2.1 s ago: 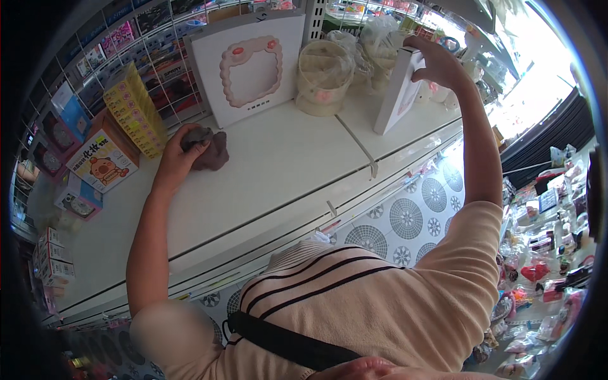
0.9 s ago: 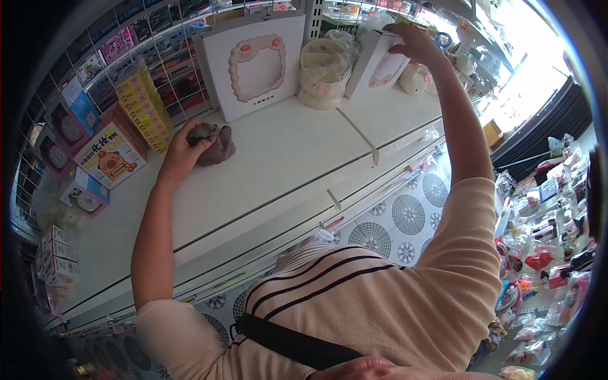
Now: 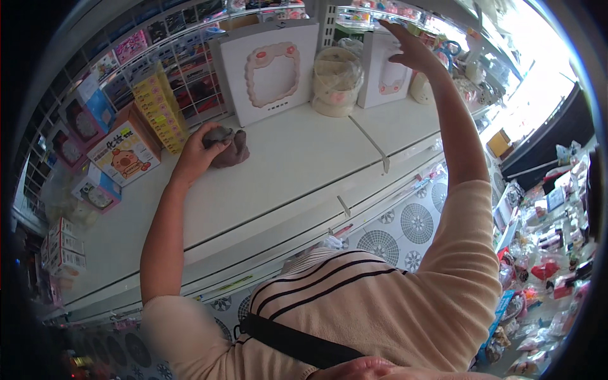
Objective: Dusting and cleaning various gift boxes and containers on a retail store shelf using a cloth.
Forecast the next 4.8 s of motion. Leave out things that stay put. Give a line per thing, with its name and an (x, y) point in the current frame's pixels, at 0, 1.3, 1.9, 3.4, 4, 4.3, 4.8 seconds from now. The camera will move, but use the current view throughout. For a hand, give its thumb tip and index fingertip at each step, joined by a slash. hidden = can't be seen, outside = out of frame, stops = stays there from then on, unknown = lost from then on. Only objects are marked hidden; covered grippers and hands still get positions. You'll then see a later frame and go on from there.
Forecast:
gray-brown cloth: (228, 146) (213, 126) (204, 127) (177, 105) (178, 97) (186, 107) (191, 88)
pack of stacked yellow boxes: (161, 110) (167, 95) (173, 93) (158, 109) (161, 105) (160, 108) (165, 113)
left hand: (229, 142)/(225, 128) (187, 118)/(147, 94) (188, 115)/(146, 101) (176, 121)/(142, 108) (178, 123)/(142, 102) (172, 122)/(139, 105) (147, 131)/(138, 107)
right hand: (393, 59)/(382, 23) (207, 115)/(204, 107) (200, 114)/(196, 106) (187, 90)/(177, 81) (184, 107)/(181, 78) (192, 103)/(185, 86) (199, 76)/(188, 63)

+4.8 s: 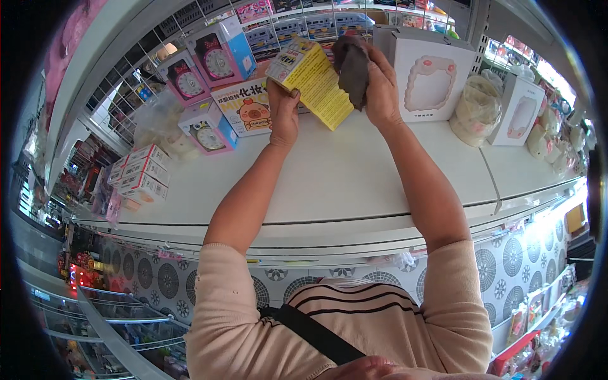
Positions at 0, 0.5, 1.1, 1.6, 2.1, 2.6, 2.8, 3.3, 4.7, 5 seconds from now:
gray-brown cloth: (352, 69) (348, 104) (350, 78) (371, 74) (348, 76) (329, 104) (357, 112) (319, 94) (322, 123) (342, 138)
pack of stacked yellow boxes: (312, 83) (312, 83) (314, 82) (338, 86) (323, 89) (308, 104) (312, 103) (307, 103) (306, 97) (303, 97)
left hand: (293, 94)/(282, 68) (298, 90)/(287, 65) (301, 94)/(288, 65) (317, 90)/(296, 58) (331, 99)/(284, 57) (273, 83)/(285, 72) (281, 84)/(290, 76) (272, 81)/(286, 72) (296, 85)/(306, 81) (305, 98)/(294, 78)
right hand: (365, 61)/(352, 43) (352, 91)/(348, 90) (358, 67)/(344, 58) (369, 65)/(359, 55) (359, 60)/(346, 53) (334, 89)/(326, 75) (351, 100)/(344, 92) (321, 90)/(313, 66) (345, 142)/(339, 106) (358, 153)/(356, 134)

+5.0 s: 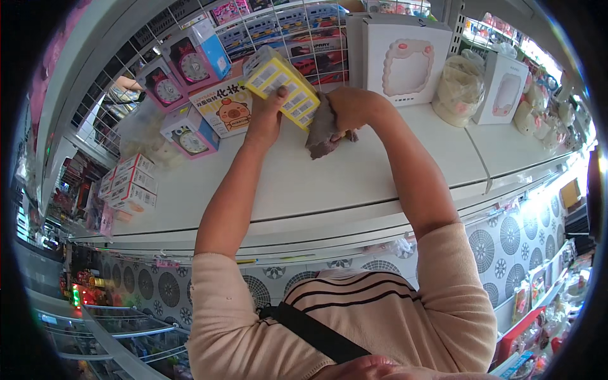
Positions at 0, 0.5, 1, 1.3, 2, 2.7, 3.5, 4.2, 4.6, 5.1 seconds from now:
gray-brown cloth: (325, 129) (341, 115) (303, 185) (313, 155) (331, 124) (337, 119) (317, 113) (313, 108) (326, 60) (261, 114)
pack of stacked yellow boxes: (283, 91) (316, 70) (323, 76) (327, 68) (339, 58) (341, 56) (312, 55) stops
pink and blue alarm clock box: (196, 58) (196, 58) (196, 58) (196, 58) (196, 58) (196, 58) (198, 54) (201, 39) (298, 106) (258, 108)
left hand: (284, 92)/(273, 74) (328, 106)/(293, 63) (332, 115)/(315, 85) (325, 109)/(313, 82) (321, 114)/(322, 80) (317, 109)/(324, 81) (220, 58)/(174, 50) (222, 40)/(171, 20) (298, 116)/(263, 60) (228, 100)/(251, 81)
right hand: (342, 142)/(340, 124) (354, 115)/(362, 113) (313, 188)/(318, 177) (323, 146)/(323, 139) (338, 112)/(335, 109) (344, 108)/(337, 106) (322, 102)/(312, 93) (322, 100)/(309, 91) (326, 70)/(315, 51) (277, 153)/(248, 109)

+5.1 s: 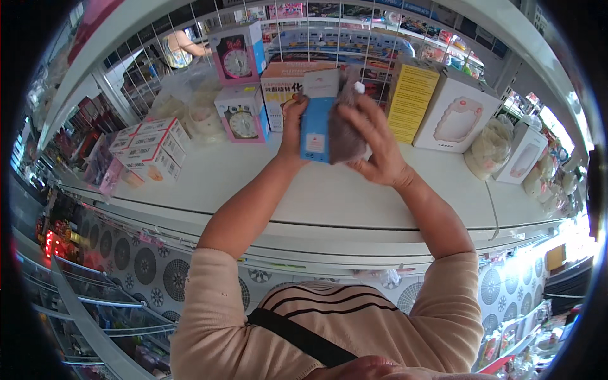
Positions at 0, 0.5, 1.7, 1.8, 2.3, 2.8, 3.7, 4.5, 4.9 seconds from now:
gray-brown cloth: (346, 123) (334, 141) (391, 115) (392, 118) (397, 95) (335, 143) (394, 108) (343, 143) (353, 140)
pink and blue alarm clock box: (323, 114) (331, 110) (345, 92) (345, 98) (337, 107) (314, 101) (362, 143) (329, 114) (343, 129)
left hand: (302, 97)/(326, 87) (301, 94)/(336, 90) (310, 94)/(308, 74) (309, 97)/(315, 80) (312, 93)/(313, 82) (302, 91)/(309, 81) (324, 105)/(361, 114) (285, 87)/(344, 85) (305, 94)/(354, 98)
right hand: (345, 163)/(339, 115) (339, 169)/(324, 131) (361, 133)/(378, 83) (360, 140)/(377, 82) (415, 96)/(404, 72) (339, 176)/(327, 127) (386, 119)/(382, 91) (347, 163)/(334, 125) (361, 146)/(349, 109)

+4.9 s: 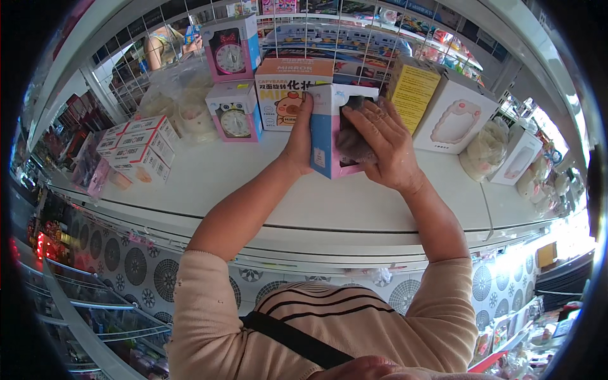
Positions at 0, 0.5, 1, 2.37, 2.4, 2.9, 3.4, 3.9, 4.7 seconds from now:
gray-brown cloth: (353, 142) (392, 117) (330, 165) (334, 194) (334, 193) (342, 181) (366, 153) (352, 140) (352, 147)
pink and blue alarm clock box: (340, 129) (354, 143) (353, 121) (392, 146) (396, 146) (421, 144) (395, 112) (384, 108) (400, 99)
orange capybara mirror box: (287, 98) (287, 98) (287, 98) (287, 98) (287, 98) (287, 98) (287, 98) (287, 98) (300, 100)
left hand: (303, 92)/(353, 98) (330, 102)/(359, 109) (325, 100)/(350, 113) (341, 127)/(337, 87) (343, 129)/(336, 86) (339, 120)/(324, 94) (332, 144)/(340, 119) (331, 138)/(335, 107) (282, 86)/(272, 72)
right hand: (361, 149)/(351, 110) (396, 123)/(397, 104) (338, 185)/(325, 176) (340, 196)/(339, 194) (339, 196)/(338, 195) (339, 179)/(331, 177) (354, 142)/(347, 135) (346, 143)/(339, 131) (353, 149)/(349, 137)

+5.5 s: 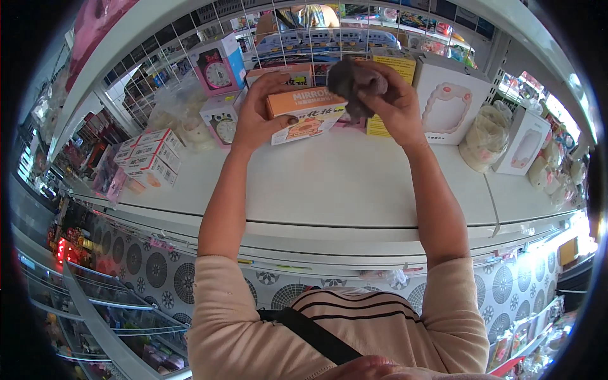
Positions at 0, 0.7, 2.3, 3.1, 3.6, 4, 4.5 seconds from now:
gray-brown cloth: (354, 85) (316, 107) (284, 137) (308, 131) (329, 154) (359, 154) (334, 200)
orange capybara mirror box: (306, 112) (300, 119) (266, 142) (278, 140) (289, 124) (298, 106) (348, 118)
left hand: (294, 121)/(278, 71) (317, 128)/(298, 76) (290, 115)/(297, 91) (290, 118)/(295, 104) (247, 96)/(268, 88) (252, 95)/(269, 92) (313, 114)/(308, 97)
right hand: (362, 95)/(360, 66) (332, 127)/(318, 102) (292, 180)/(288, 122) (310, 145)/(303, 118) (325, 141)/(313, 126) (370, 131)/(349, 124) (324, 191)/(306, 188)

